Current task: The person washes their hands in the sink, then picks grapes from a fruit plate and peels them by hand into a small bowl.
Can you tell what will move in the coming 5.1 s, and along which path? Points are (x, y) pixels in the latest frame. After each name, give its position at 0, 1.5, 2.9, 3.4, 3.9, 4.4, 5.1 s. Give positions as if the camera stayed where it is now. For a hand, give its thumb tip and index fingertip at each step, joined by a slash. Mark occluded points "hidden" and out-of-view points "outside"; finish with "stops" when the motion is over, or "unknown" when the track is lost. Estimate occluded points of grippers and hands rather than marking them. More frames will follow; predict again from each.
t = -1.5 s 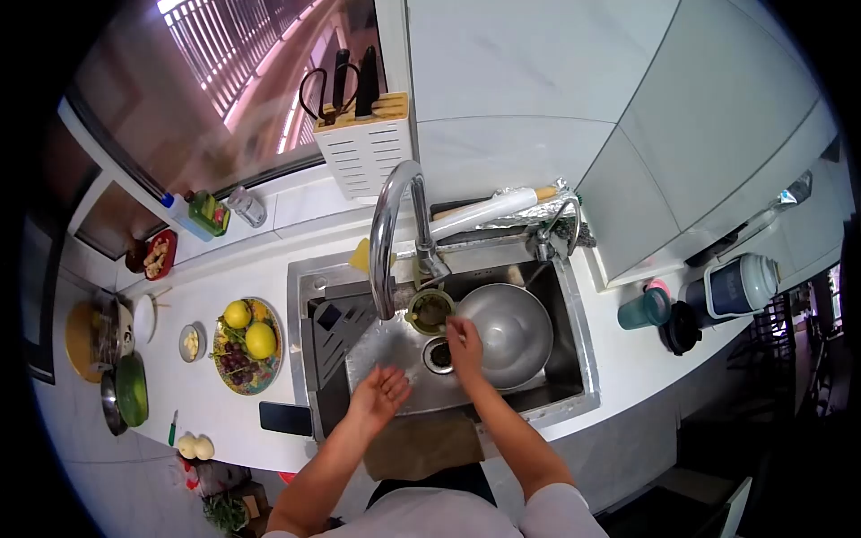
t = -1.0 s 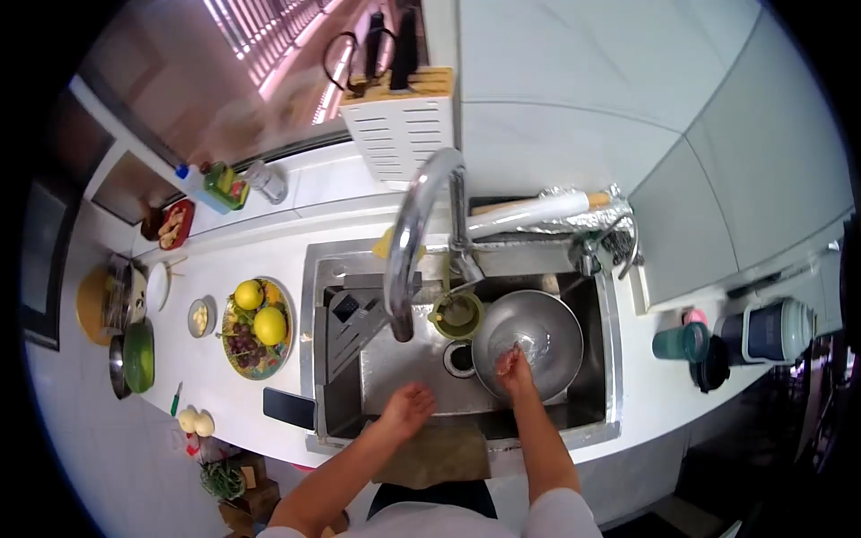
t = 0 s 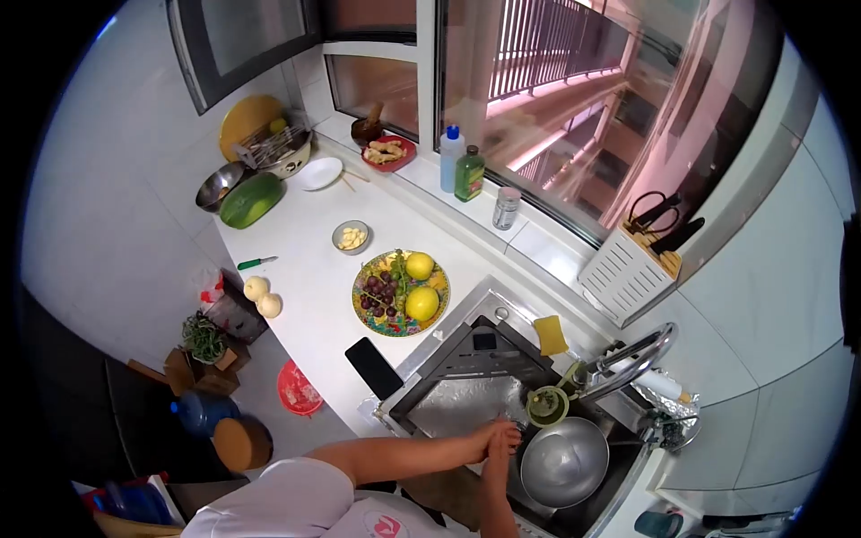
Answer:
left hand: (513, 419)/(520, 429) (489, 419)/(492, 431) (494, 427)/(496, 433) (547, 435)/(534, 454) (532, 418)/(536, 434) (537, 410)/(525, 430) (521, 427)/(523, 451)
right hand: (508, 435)/(499, 426) (556, 448)/(552, 450) (567, 461)/(566, 462) (541, 439)/(532, 444) (531, 429)/(523, 430) (517, 443)/(519, 437) (501, 461)/(510, 449)

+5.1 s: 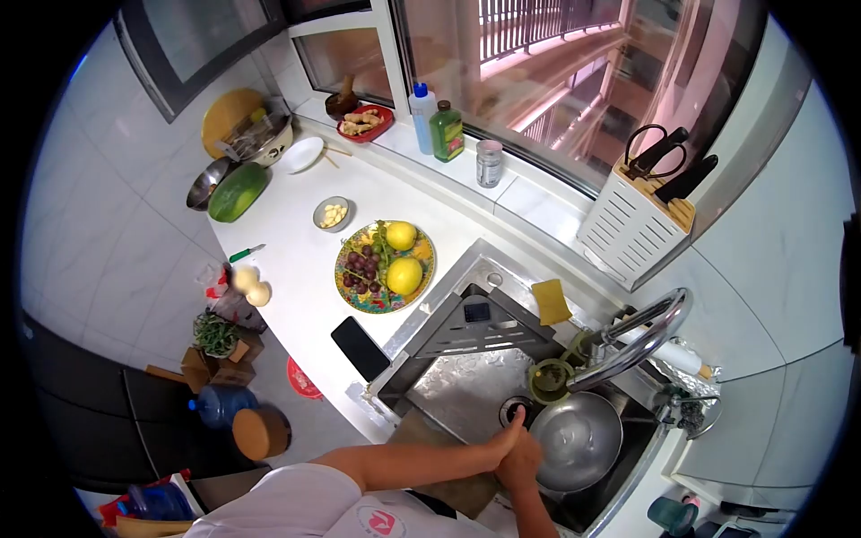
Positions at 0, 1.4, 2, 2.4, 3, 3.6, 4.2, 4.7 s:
left hand: (519, 408)/(525, 434) (501, 429)/(507, 427) (476, 440)/(473, 432) (485, 421)/(484, 418) (502, 403)/(517, 406) (491, 402)/(506, 406) (514, 421)/(525, 426) (510, 453)/(520, 447)
right hand: (497, 447)/(507, 434) (534, 450)/(526, 444) (538, 441)/(541, 435) (557, 437)/(552, 440) (521, 428)/(528, 414) (556, 428)/(547, 429) (530, 422)/(517, 411) (515, 437)/(504, 437)

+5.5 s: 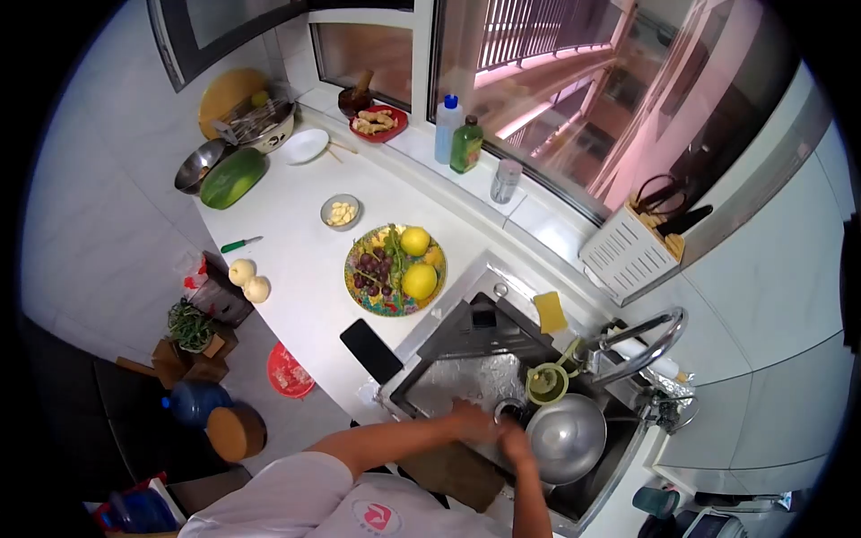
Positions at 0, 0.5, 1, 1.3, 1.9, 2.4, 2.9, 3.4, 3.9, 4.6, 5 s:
black smartphone: (370, 351) (370, 351) (370, 351) (377, 358) (396, 361) (497, 319) (535, 237) (537, 227) stops
left hand: (486, 440)/(485, 431) (439, 462)/(440, 456) (331, 342)/(338, 336) (344, 344)/(350, 343) (356, 356)/(363, 357) (329, 350)/(334, 345) (311, 348)/(314, 345) (300, 347)/(303, 344) (316, 336)/(321, 337) (248, 323)/(253, 322) (272, 326)/(288, 330)
right hand: (499, 426)/(502, 422) (486, 417)/(496, 418) (406, 392)/(406, 388) (402, 388)/(405, 387) (435, 374)/(422, 374) (532, 329)/(518, 326) (561, 260)/(548, 258) (537, 273)/(522, 268) (473, 406)/(476, 408) (454, 404)/(466, 405) (423, 449)/(447, 444)

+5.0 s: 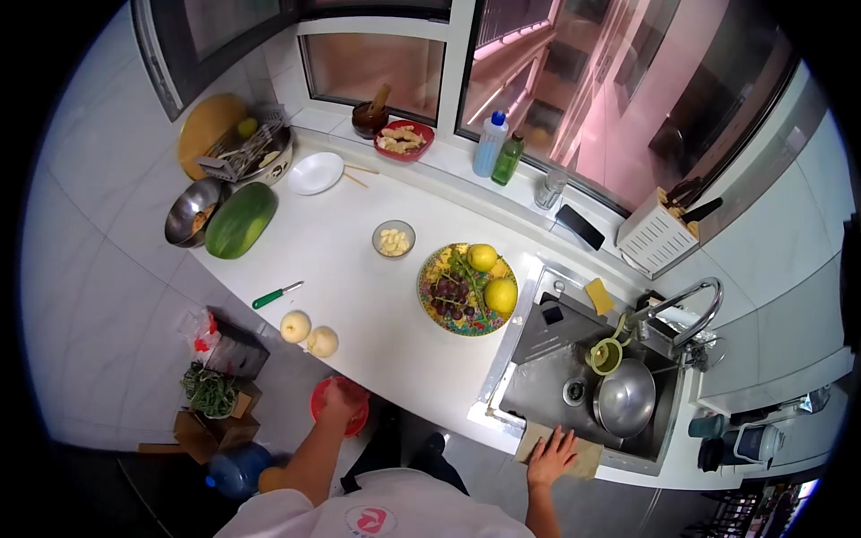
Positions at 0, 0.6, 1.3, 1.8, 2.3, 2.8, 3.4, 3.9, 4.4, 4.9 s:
dish rack drawer: hidden hidden (307, 391) (306, 415) (324, 399) (324, 399) (324, 399) (324, 399) (324, 399) hidden
small white bowl: hidden hidden hidden (380, 428) (380, 428) (386, 438) (382, 443) (420, 415) (429, 378) (405, 344)
left hand: (336, 374)/(353, 374) (344, 372)/(366, 374) (323, 402)/(351, 413) (310, 435)/(329, 450) (379, 436)/(373, 434) (390, 450)/(387, 445) (376, 444)/(374, 436) (409, 435)/(402, 429) (415, 402)/(412, 397) (396, 373)/(397, 367)
right hand: (542, 441)/(561, 428) (543, 446)/(562, 431) (543, 447)/(562, 429) (546, 447)/(565, 429) (540, 449)/(560, 431) (536, 448)/(558, 432) (536, 448)/(560, 433) (539, 454)/(561, 434) (542, 462)/(558, 443) (500, 359)/(503, 345)

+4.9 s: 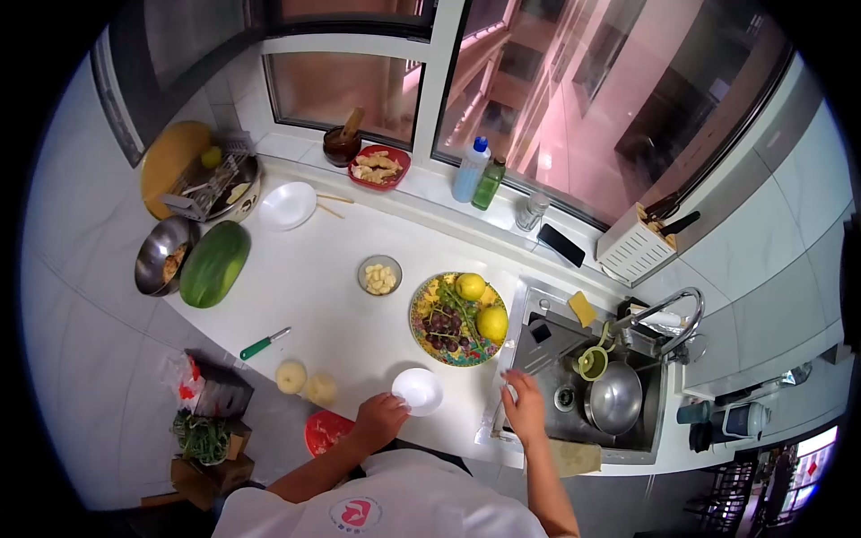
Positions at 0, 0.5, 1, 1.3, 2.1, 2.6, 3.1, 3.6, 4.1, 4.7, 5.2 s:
small white bowl: (417, 391) (410, 383) (408, 374) (404, 369) stops
bunch of green grapes: (459, 308) (459, 308) (459, 308) (456, 303) (459, 304) (460, 302) (460, 307) (464, 320) (466, 325) stops
left hand: (407, 416)/(407, 411) (401, 408)/(401, 403) (401, 399)/(401, 392) (401, 399)/(402, 392) (397, 398)/(402, 391) (398, 397)/(402, 387) (454, 329)/(456, 319) (461, 323)/(464, 323) (465, 329)/(466, 326) stops
right hand: (506, 390)/(507, 377) (475, 315)/(476, 307) (480, 315)/(479, 309) (476, 315)/(476, 306) (473, 312)/(475, 300) (477, 302)/(477, 295) (482, 308)/(481, 297) (475, 328)/(477, 317) (497, 332)/(492, 332) (473, 328)/(476, 331) (500, 320)/(486, 325)

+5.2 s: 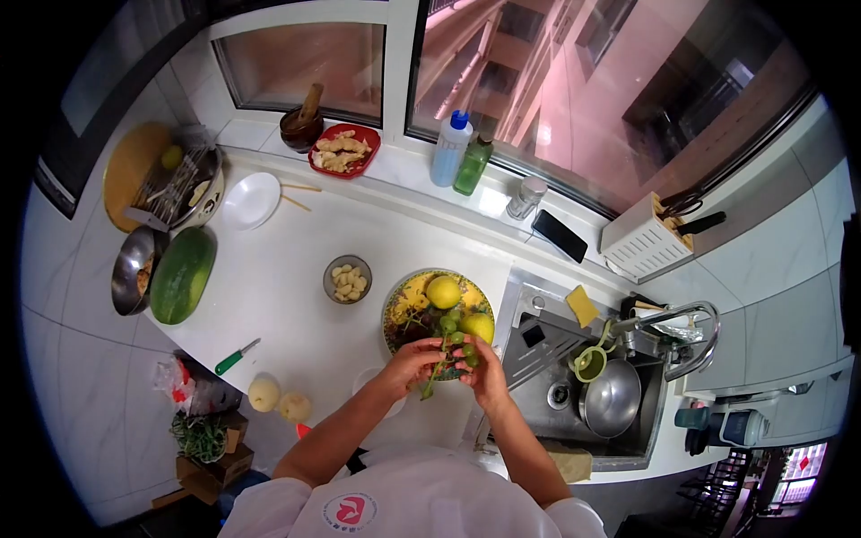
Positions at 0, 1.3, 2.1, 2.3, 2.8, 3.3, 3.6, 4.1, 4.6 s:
green grape: hidden (465, 389) (408, 392) (405, 397) (409, 399) (407, 399) (418, 410) (427, 413) (425, 410)
green grape: (471, 359) (477, 405) (442, 396) (438, 401) (440, 400) (441, 404) (451, 413) (464, 410) (473, 407)
left hand: (444, 353)/(445, 344) (454, 395)/(462, 376) (408, 402)/(402, 390) (405, 407)/(397, 395) (408, 413)/(403, 392) (408, 412)/(406, 395) (415, 420)/(418, 400) (422, 424)/(427, 408) (419, 418)/(426, 398)
right hand: (480, 340)/(465, 343) (479, 393)/(473, 385) (420, 397)/(423, 393) (419, 401)/(420, 397) (422, 403)/(425, 401) (425, 404)/(424, 401) (433, 411)/(436, 408) (444, 408)/(445, 409) (451, 404)/(451, 400)

